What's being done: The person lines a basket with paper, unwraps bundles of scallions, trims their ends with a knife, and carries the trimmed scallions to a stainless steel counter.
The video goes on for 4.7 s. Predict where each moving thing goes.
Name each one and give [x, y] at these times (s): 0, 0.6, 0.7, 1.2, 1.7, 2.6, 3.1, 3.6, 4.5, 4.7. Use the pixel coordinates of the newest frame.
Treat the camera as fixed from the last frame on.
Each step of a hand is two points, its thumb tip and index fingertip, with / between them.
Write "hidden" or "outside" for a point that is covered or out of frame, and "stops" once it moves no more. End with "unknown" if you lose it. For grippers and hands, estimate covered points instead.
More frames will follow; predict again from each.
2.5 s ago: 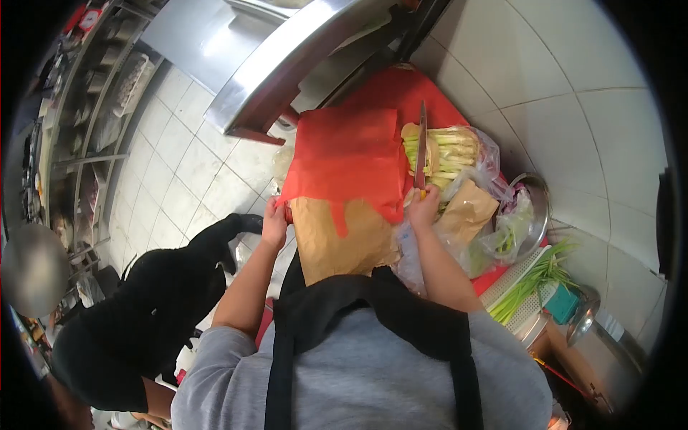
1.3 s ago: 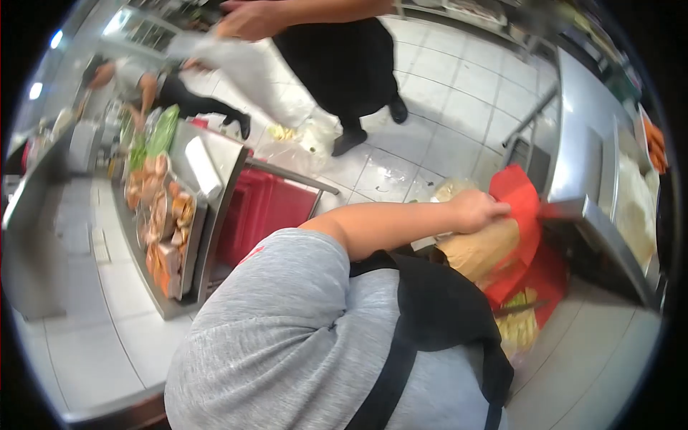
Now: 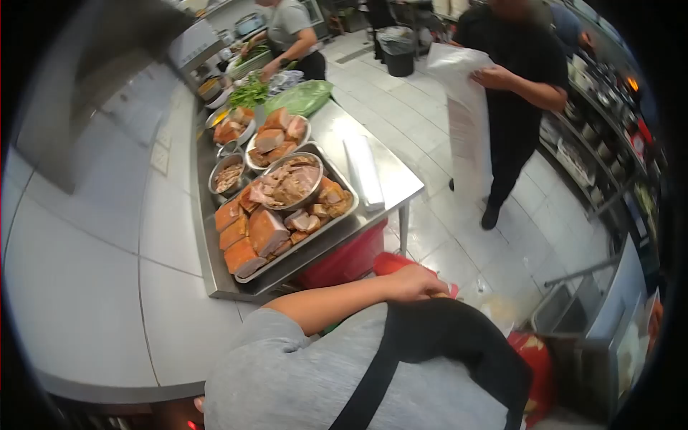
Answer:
red tote bag filled with brown paper: [409, 273] [481, 347] [481, 348] [481, 378] outside outside [563, 427] stops
left hand: [430, 299]/[446, 293] [466, 324]/[474, 315] [480, 327]/[488, 317] [498, 374]/[518, 368] outside unknown
right hand: [454, 280]/[449, 273] [496, 397]/[515, 385] [488, 402]/[506, 391] [449, 419]/[465, 426] outside unknown

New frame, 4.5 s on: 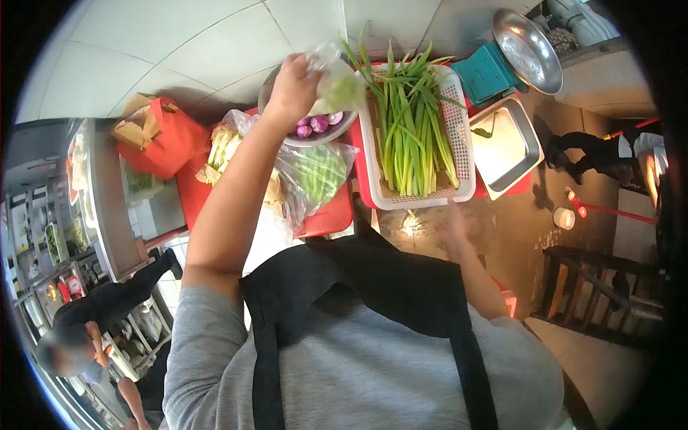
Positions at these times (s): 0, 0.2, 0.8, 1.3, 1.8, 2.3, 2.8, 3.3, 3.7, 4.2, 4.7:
knife with yellow handle: [217, 186] [217, 186] [217, 186] [217, 186] [217, 186] [217, 186] [217, 186] [217, 186] [211, 184] [219, 195] [218, 202]
white plastic basket of green scallions: [416, 134] [417, 137] [419, 135] [268, 182] [185, 320] [151, 298] [147, 265] [148, 239] [150, 215] stops
clear bag of trimmed scallion stalks: [335, 86] [366, 88] [404, 154] [404, 154] [404, 154] [404, 154] [404, 154] hidden hidden hidden hidden
crumpled translucent plastic bag: [269, 231] [269, 231] [269, 231] [269, 231] [269, 231] [269, 231] [269, 231] [269, 231] [269, 231] [237, 251] [232, 249]
left hand: [315, 71]/[317, 57] [342, 71]/[350, 53] [317, 253]/[314, 232] [276, 289]/[264, 261] [221, 335]/[223, 328] [184, 290]/[183, 289] [170, 266]/[170, 262] [162, 246]/[169, 240] [216, 279]/[205, 267] [231, 243]/[218, 225] [214, 238]/[210, 230]
right hand: [447, 198]/[447, 201] [427, 189]/[417, 193] [422, 207]/[419, 202] [342, 246]/[340, 227] [217, 307]/[217, 299] [210, 273]/[213, 265] [224, 282]/[228, 273] [232, 298]/[240, 290] [214, 212]/[216, 200] [231, 199]/[234, 196] [234, 220]/[241, 207]

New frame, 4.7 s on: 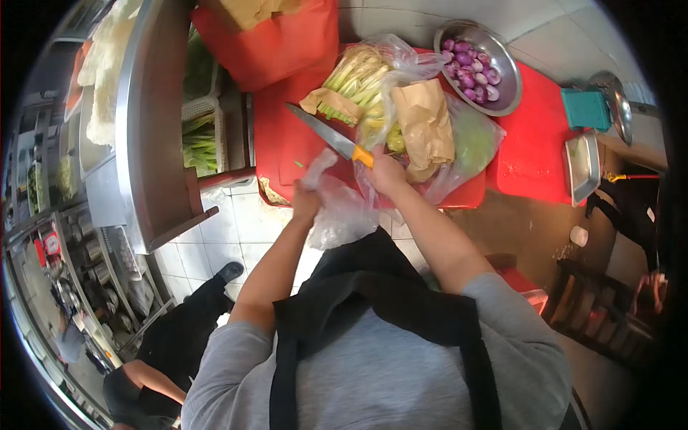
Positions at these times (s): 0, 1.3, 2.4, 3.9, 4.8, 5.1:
knife with yellow handle: [337, 140] [544, 134] [530, 127] stops
crumpled translucent plastic bag: [340, 210] [371, 171] [343, 192] [352, 189] [446, 130] hidden
crumpled brown paper sheet: [424, 127] [435, 154] [386, 176] [409, 174] [479, 78] [439, 148]
large clear plastic bag: [457, 150] [453, 157] [445, 146] [457, 147] [461, 173] [452, 175]
small bag of green peppers: [470, 142] [470, 142] [470, 142] [473, 159] [543, 148] [543, 148]
small bag of red chilies: hidden [460, 143] [442, 153] [563, 140] hidden hidden
left hand: [313, 190]/[304, 179] [422, 164]/[421, 141] [397, 190]/[403, 183] [417, 199]/[423, 193] [467, 119]/[465, 100] [465, 164]/[464, 151]
right hand: [365, 170]/[377, 155] [519, 165]/[529, 162] [455, 156]/[455, 144] [499, 150]/[496, 143] [495, 161]/[497, 139] [518, 191]/[505, 146]

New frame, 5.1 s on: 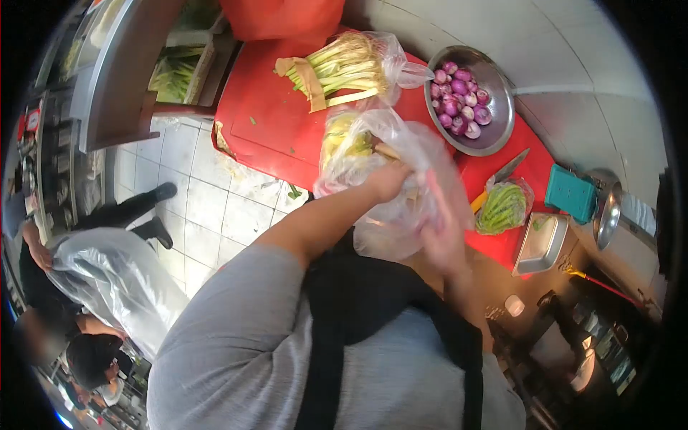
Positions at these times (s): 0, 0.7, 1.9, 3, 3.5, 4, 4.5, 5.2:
crumpled brown paper sheet: [385, 156] [365, 147] hidden hidden hidden hidden hidden hidden
large clear plastic bag: [392, 188] [401, 172] [295, 218] [297, 233] [274, 226] [347, 217] [364, 243] [280, 157]
small bag of yellow produce: [344, 138] [344, 138] [251, 199] [258, 218] [230, 239] [342, 177] [369, 197] [281, 149]
bundle of scallion stalks with roots: [342, 69] [342, 69] [365, 117] [380, 129] [392, 118] stops
small clear plastic wrapper bag: [398, 62] [398, 62] [398, 62] [407, 171] [385, 179] [391, 153] [400, 223] [342, 82]
left hand: [403, 182]/[410, 169] [349, 185]/[343, 171] [235, 238]/[246, 227] [244, 252]/[258, 251] [232, 266]/[241, 257] [351, 214]/[369, 168] [350, 253]/[373, 251] [238, 156]/[235, 143]
right hand: [433, 226]/[437, 175] [415, 189]/[415, 172] [343, 131]/[342, 85] [361, 160]/[358, 150] [381, 188]/[385, 172] [416, 189]/[423, 185] [412, 207]/[407, 196] [336, 113]/[349, 95]

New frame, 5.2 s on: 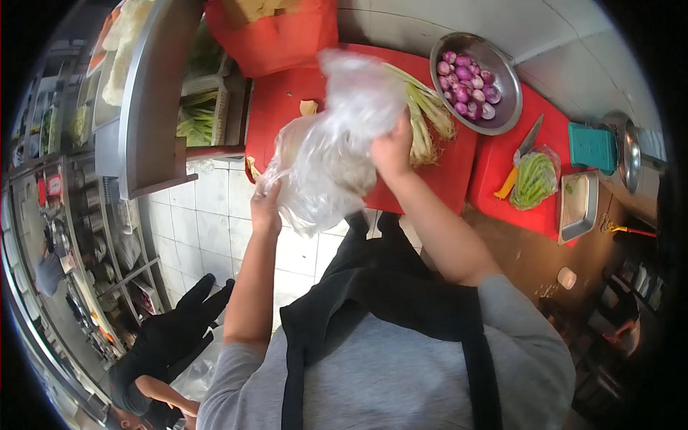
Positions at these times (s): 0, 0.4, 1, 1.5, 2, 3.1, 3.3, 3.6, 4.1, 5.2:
knife with yellow handle: [521, 156] [521, 156] [521, 156] [521, 156] [521, 156] [523, 151] [519, 160] [518, 181] [500, 141] [301, 148]
large clear plastic bag: [317, 177] [314, 228] [291, 215] [296, 217] [266, 195] [274, 114] stops
small bag of yellow produce: [320, 167] [267, 154] [267, 154] [267, 154] [267, 154] hidden hidden hidden hidden hidden
bundle of scallion stalks with roots: [421, 116] [421, 116] [421, 116] [421, 116] [421, 116] [407, 146] [390, 160] stops
handful of scallion stalks with roots: hidden hidden hidden hidden hidden [421, 117] [401, 129] [405, 129] [393, 116] [250, 145]
brown paper strip: [308, 107] [308, 107] [293, 130] [371, 199] hidden [253, 129] stops
small clear plastic wrapper bag: [360, 95] [295, 197] hidden hidden hidden hidden hidden hidden hidden hidden
left hand: [281, 182]/[274, 171] [276, 211]/[278, 204] [255, 209]/[256, 198] [260, 200]/[260, 196] [171, 186]/[174, 181] [416, 119]/[412, 98] [396, 135]/[387, 114] [409, 137]/[405, 112] [385, 126]/[383, 101] [251, 150]/[238, 136]
right hand: [364, 123]/[371, 104] [292, 194]/[287, 187] [306, 150]/[307, 138] [364, 203]/[362, 198] [291, 215]/[299, 206] [499, 179]/[513, 182] [497, 194]/[505, 196] [496, 231]/[500, 230] [476, 208]/[482, 197] [317, 174]/[319, 157]

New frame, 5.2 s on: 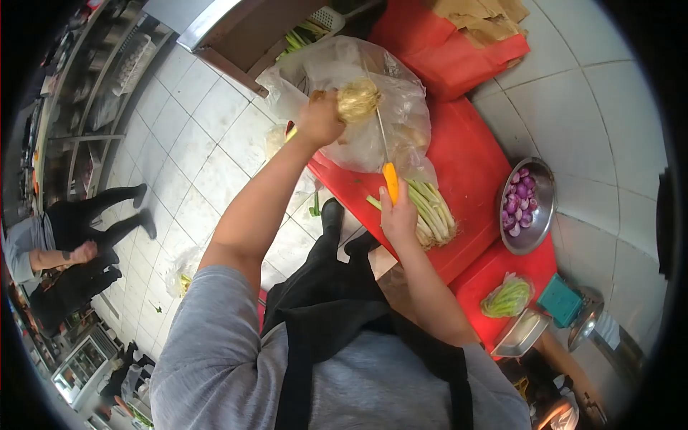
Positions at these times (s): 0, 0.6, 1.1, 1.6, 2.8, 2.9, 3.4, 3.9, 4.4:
knife with yellow handle: [386, 156] [464, 156] [444, 167] [469, 119] [429, 165] [419, 161] [423, 160] [412, 156] [408, 161]
handful of scallion stalks with roots: [335, 110] [367, 139] [368, 145] [385, 167] [362, 120] [359, 122] [354, 124] [351, 122] [350, 118]
left hand: [333, 116]/[332, 90] [379, 144]/[386, 143] [389, 127]/[399, 136] [411, 161]/[410, 163] [377, 125]/[377, 115] [377, 123]/[377, 119] [374, 138]/[370, 122] [375, 137]/[369, 118] [373, 124]/[370, 110]
right hand: [383, 192]/[394, 178] [452, 220]/[464, 202] [446, 203]/[456, 184] [417, 147]/[431, 145] [423, 218]/[434, 201] [418, 220]/[426, 206] [415, 221]/[422, 211] [411, 219]/[419, 209] [398, 225]/[411, 215]

